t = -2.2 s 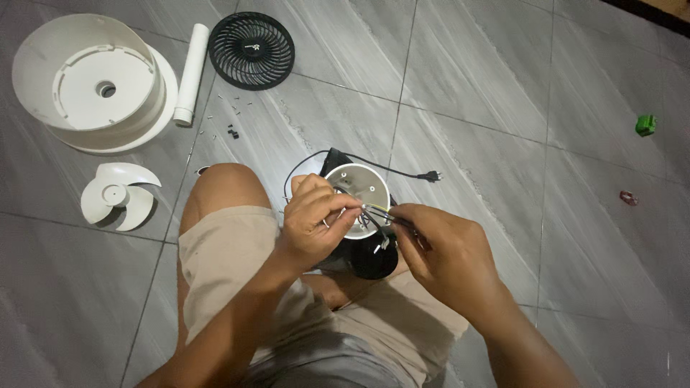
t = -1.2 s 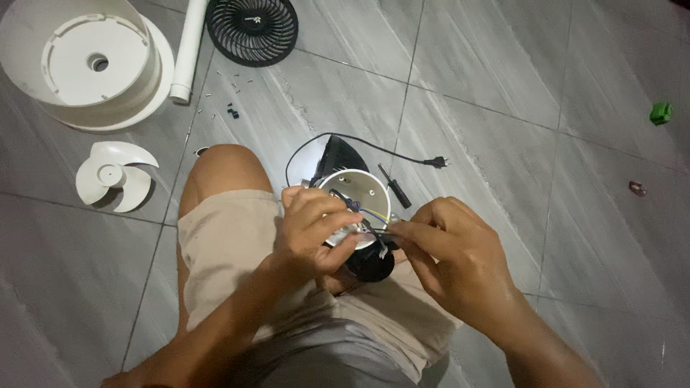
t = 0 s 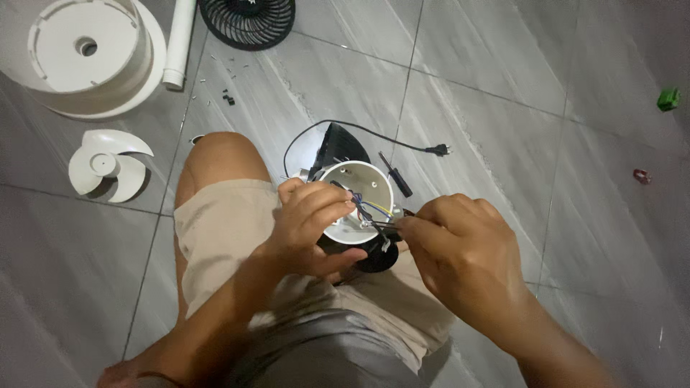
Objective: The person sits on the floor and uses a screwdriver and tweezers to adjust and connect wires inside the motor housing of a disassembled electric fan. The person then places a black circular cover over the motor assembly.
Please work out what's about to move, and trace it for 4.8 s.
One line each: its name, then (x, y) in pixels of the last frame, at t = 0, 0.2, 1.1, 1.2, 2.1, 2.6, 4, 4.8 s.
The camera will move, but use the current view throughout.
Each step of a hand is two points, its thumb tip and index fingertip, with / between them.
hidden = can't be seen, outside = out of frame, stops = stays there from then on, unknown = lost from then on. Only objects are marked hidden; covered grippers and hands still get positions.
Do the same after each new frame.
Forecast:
white round fan motor housing with wires: (356, 202) (353, 207) (342, 212) (341, 212) (340, 212) (340, 212) (336, 213) (354, 209)
left hand: (362, 252)/(349, 208) (353, 245)/(352, 211) (364, 240)/(321, 204) (361, 243)/(321, 202) (362, 242)/(320, 199) stops
right hand: (406, 232)/(399, 225) (399, 238)/(385, 227) (364, 241)/(363, 233) (365, 234)/(365, 226) (364, 225)/(363, 223) (361, 227)/(361, 223) (361, 231)/(365, 229) (389, 233)/(387, 216)

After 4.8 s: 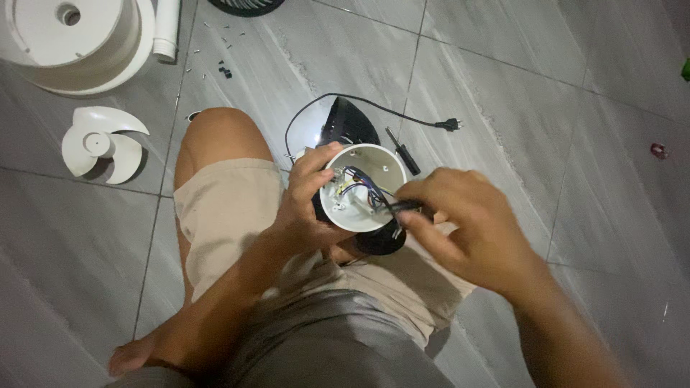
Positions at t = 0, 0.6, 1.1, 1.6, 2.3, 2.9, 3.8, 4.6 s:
white round fan motor housing with wires: (361, 188) (360, 189) (350, 189) (351, 191) (359, 188) (361, 194) (368, 200) (367, 200)
black tweezers: (397, 207) (469, 181) (421, 148) (413, 150) (418, 154) stops
black-handled screwdriver: (403, 154) (403, 154) (403, 154) (403, 154) (477, 129) (378, 227) (364, 232) (366, 229)
left hand: (366, 223)/(328, 175) (369, 221)/(330, 171) (365, 219)/(321, 172) (367, 226)/(324, 173) (367, 216)/(327, 171) (368, 220)/(327, 177) (369, 231)/(337, 187) (373, 232)/(337, 187)
right hand: (402, 216)/(399, 197) (460, 192)/(448, 168) (426, 154)/(428, 148) (408, 155)/(415, 147) (484, 152)/(480, 124) (406, 269)/(385, 234) (392, 274)/(370, 243) (387, 264)/(369, 234)

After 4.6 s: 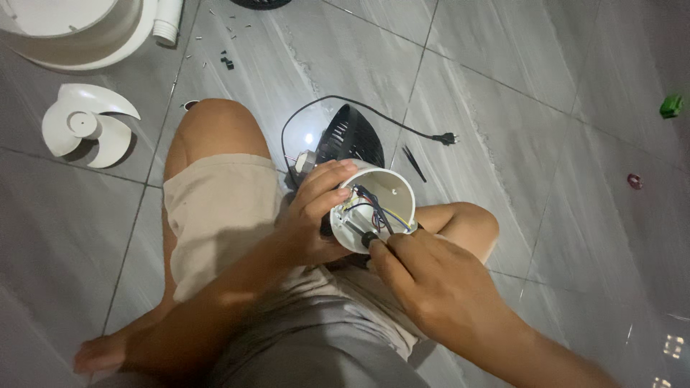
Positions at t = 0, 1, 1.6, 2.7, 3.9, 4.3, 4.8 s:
left hand: (371, 240)/(345, 194) (370, 235)/(342, 189) (373, 236)/(340, 190) (369, 237)/(346, 193) (363, 231)/(338, 190) (369, 229)/(343, 191) (365, 222)/(340, 191)
right hand: (388, 276)/(374, 245) (379, 275)/(394, 239) (382, 267)/(384, 245) (360, 269)/(397, 258) (370, 273)/(400, 239) (391, 290)/(372, 248) (381, 285)/(374, 248)

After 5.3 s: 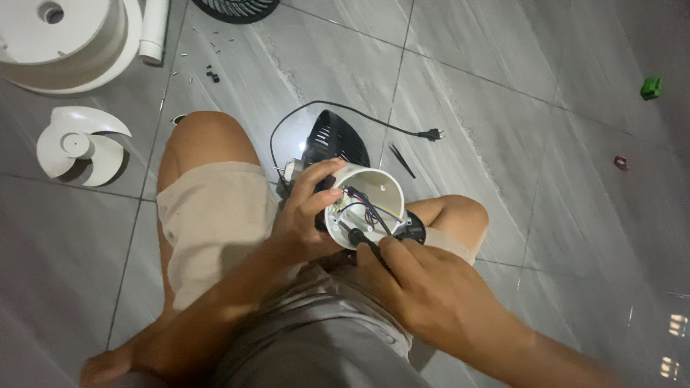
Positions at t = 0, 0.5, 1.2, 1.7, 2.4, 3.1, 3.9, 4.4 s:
white round fan motor housing with wires: (363, 207) (365, 209) (358, 202) (352, 203) (348, 199) (349, 199) (353, 196) (356, 195)
black-handled screwdriver: (361, 240) (359, 239) (402, 241) (464, 197) (381, 143) (386, 149) (393, 155) (393, 155)
black circular cover with small motor: (412, 228) (412, 228) (412, 228) (412, 228) (412, 228) (412, 228) (423, 218) (436, 222)
left hand: (367, 230)/(339, 193) (365, 232)/(338, 194) (363, 232)/(328, 182) (358, 228)/(326, 184) (361, 226)/(325, 181) (359, 226)/(326, 181) (360, 229)/(328, 180) (364, 225)/(332, 177)
right hand: (386, 288)/(368, 248) (387, 281)/(372, 244) (422, 254)/(423, 234) (485, 208)/(474, 197) (387, 158)/(388, 148) (388, 168)/(396, 156) (410, 211)/(413, 192) (436, 201)/(431, 188)

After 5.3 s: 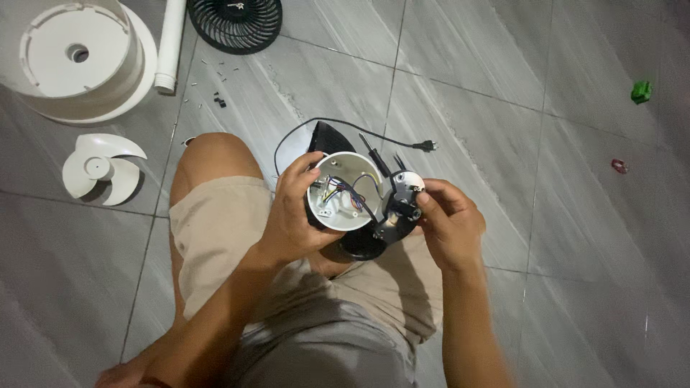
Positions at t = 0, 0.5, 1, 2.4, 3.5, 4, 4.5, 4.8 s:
white round fan motor housing with wires: (344, 191) (352, 195) (340, 194) (340, 199) (333, 212) (330, 219) (338, 198) (338, 196)
black circular cover with small motor: (401, 207) (401, 208) (392, 200) (397, 192) (338, 216) (348, 224) (359, 198) (356, 199)
left hand: (352, 227)/(319, 171) (356, 229)/(343, 178) (357, 242)/(320, 151) (358, 245)/(324, 159) (362, 253)/(333, 164) (364, 251)/(345, 163) (363, 232)/(345, 155) (362, 229)/(341, 157)
right hand: (422, 195)/(417, 186) (416, 195)/(413, 185) (411, 193)/(407, 180) (431, 171)/(393, 153) (355, 195)/(332, 180) (340, 201)/(323, 194) (370, 231)/(371, 166) (355, 236)/(364, 170)

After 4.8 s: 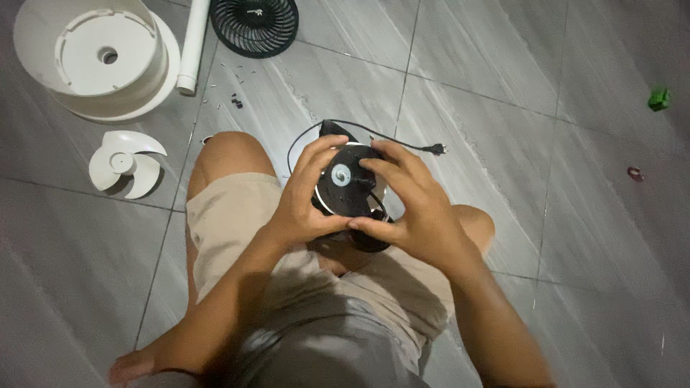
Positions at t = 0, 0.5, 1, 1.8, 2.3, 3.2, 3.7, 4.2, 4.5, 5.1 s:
white round fan motor housing with wires: (339, 188) (336, 186) (330, 190) (349, 167) (336, 185) (342, 172) (339, 176) (341, 181) (342, 186) (340, 186)
black circular cover with small motor: (350, 181) (371, 179) (357, 180) (343, 195) (372, 182) (383, 161) (378, 173) (375, 178) (370, 180) (367, 188)
left hand: (361, 222)/(342, 149) (359, 234)/(334, 146) (358, 218)/(342, 157) (362, 218)/(347, 162) (359, 232)/(328, 150) (354, 205)/(329, 183) (377, 219)/(354, 199) (345, 227)/(336, 198) (319, 221)/(317, 180) (314, 210)/(316, 184)
right hand: (354, 226)/(364, 161) (363, 218)/(385, 157) (347, 217)/(376, 152) (375, 222)/(347, 200) (377, 198)/(381, 180) (389, 169)/(391, 153) (386, 183)/(387, 168) (382, 190)/(381, 174) (378, 194)/(378, 177) (370, 203)/(370, 184)

